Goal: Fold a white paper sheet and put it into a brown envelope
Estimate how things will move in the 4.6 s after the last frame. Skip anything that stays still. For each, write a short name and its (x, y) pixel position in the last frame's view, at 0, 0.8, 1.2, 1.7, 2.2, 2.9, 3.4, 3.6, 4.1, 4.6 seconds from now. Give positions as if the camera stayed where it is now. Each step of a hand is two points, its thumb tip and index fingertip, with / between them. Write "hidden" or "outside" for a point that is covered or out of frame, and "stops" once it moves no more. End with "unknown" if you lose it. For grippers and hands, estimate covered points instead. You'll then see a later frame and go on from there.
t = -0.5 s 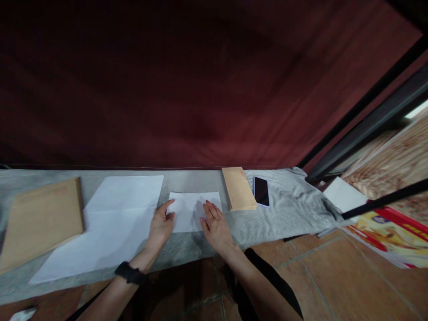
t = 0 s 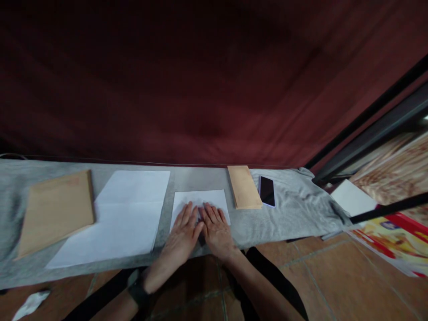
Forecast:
left hand: (197, 225)/(195, 208) (197, 233)/(188, 211) (192, 227)/(186, 209) (198, 213)/(199, 199) (194, 207)/(189, 193) (199, 208)/(198, 195) (195, 210)/(201, 196) (196, 209)/(201, 196) (193, 206)/(188, 193) (187, 206)/(180, 193)
right hand: (202, 226)/(200, 210) (215, 227)/(220, 210) (221, 225)/(226, 209) (204, 211)/(206, 198) (211, 204)/(218, 192) (211, 203)/(220, 192) (198, 205)/(199, 194) (200, 204)/(202, 193) (207, 202)/(213, 190) (210, 203)/(218, 190)

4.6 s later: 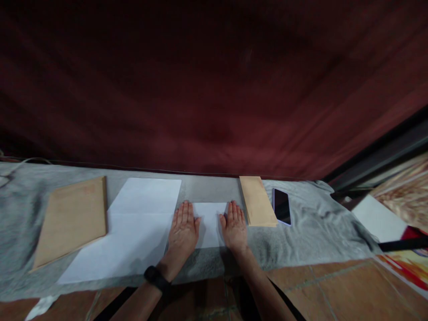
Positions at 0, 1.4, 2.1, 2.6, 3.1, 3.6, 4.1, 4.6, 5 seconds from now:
left hand: (199, 221)/(191, 205) (207, 239)/(208, 221) (209, 240)/(208, 222) (209, 240)/(210, 222) (211, 240)/(212, 223) (200, 231)/(195, 214) (212, 226)/(215, 209) (208, 220)/(210, 205) (202, 219)/(197, 204)
right hand: (222, 217)/(230, 203) (221, 230)/(226, 214) (217, 234)/(219, 215) (215, 234)/(213, 219) (218, 231)/(220, 215) (225, 227)/(231, 212) (216, 223)/(217, 208) (216, 218)/(219, 206) (221, 217)/(230, 205)

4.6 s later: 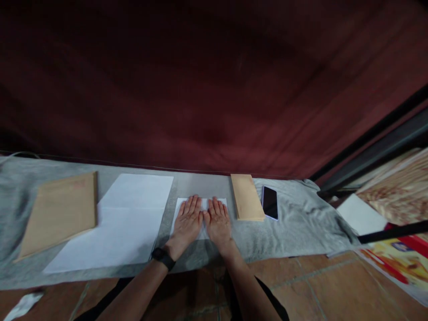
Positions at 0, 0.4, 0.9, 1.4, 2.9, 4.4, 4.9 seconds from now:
left hand: (199, 215)/(201, 201) (193, 214)/(189, 200) (197, 223)/(199, 205) (197, 225)/(197, 208) (198, 229)/(200, 211) (194, 214)/(190, 200) (194, 217)/(190, 202)
right hand: (206, 213)/(209, 201) (212, 212)/(220, 201) (204, 216)/(208, 201) (206, 219)/(211, 205) (204, 222)/(207, 208) (210, 210)/(219, 199) (212, 213)/(219, 201)

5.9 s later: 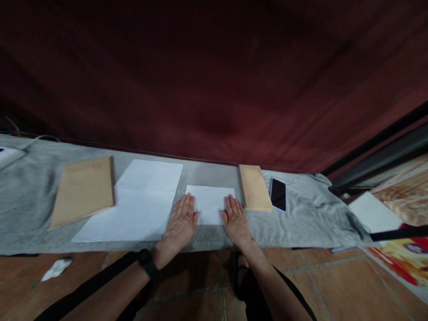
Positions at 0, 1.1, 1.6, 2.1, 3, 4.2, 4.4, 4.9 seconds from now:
folded white paper sheet: (210, 205) (210, 205) (210, 205) (210, 205) (210, 205) (209, 204) (212, 198) (220, 189)
left hand: (197, 214)/(193, 199) (198, 230)/(195, 211) (209, 210)/(212, 195) (209, 202)/(210, 188) (205, 203)/(201, 190) (190, 201)/(184, 185) (191, 191)/(188, 179) (205, 202)/(201, 189)
right hand: (223, 212)/(227, 199) (222, 224)/(229, 207) (216, 206)/(217, 193) (217, 198)/(222, 188) (213, 201)/(219, 189) (208, 210)/(212, 195) (205, 214)/(205, 194) (238, 195)/(231, 185)

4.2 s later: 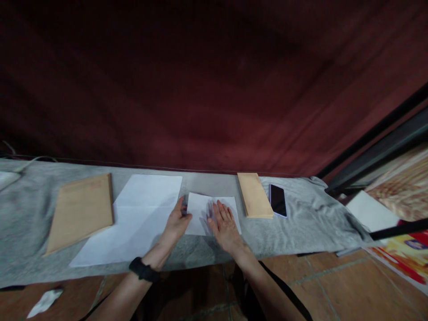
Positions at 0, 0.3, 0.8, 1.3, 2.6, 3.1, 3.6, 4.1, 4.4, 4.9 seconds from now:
folded white paper sheet: (211, 215) (214, 209) (221, 199) (212, 215) stops
left hand: (191, 213)/(185, 197) (193, 203)/(189, 191) (207, 213)/(203, 200) (189, 222)/(188, 200) (223, 235)/(215, 213) (218, 235)/(212, 215) (207, 232)/(202, 213) (203, 232)/(200, 213) (221, 249)/(224, 228) (222, 257)/(221, 230)
right hand: (210, 221)/(213, 205) (208, 226)/(207, 205) (239, 204)/(231, 194) (236, 214)/(236, 202) (217, 234)/(210, 219) (221, 228)/(220, 213) (224, 228)/(227, 212) (228, 228)/(232, 212) stops

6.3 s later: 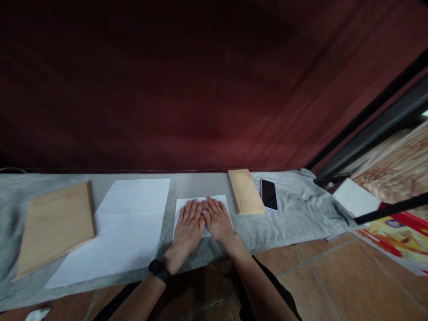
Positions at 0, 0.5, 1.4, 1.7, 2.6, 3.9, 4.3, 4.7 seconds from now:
left hand: (200, 220)/(201, 205) (201, 215)/(202, 202) (194, 212)/(184, 200) (193, 211)/(182, 200) (199, 221)/(203, 205) (194, 211)/(187, 199) (202, 221)/(200, 206) (201, 224)/(198, 209)
right hand: (205, 213)/(203, 203) (206, 209)/(206, 198) (213, 207)/(220, 195) (216, 207)/(223, 196) (202, 212)/(201, 202) (211, 210)/(214, 197) (213, 210)/(217, 198) (214, 212)/(219, 200)

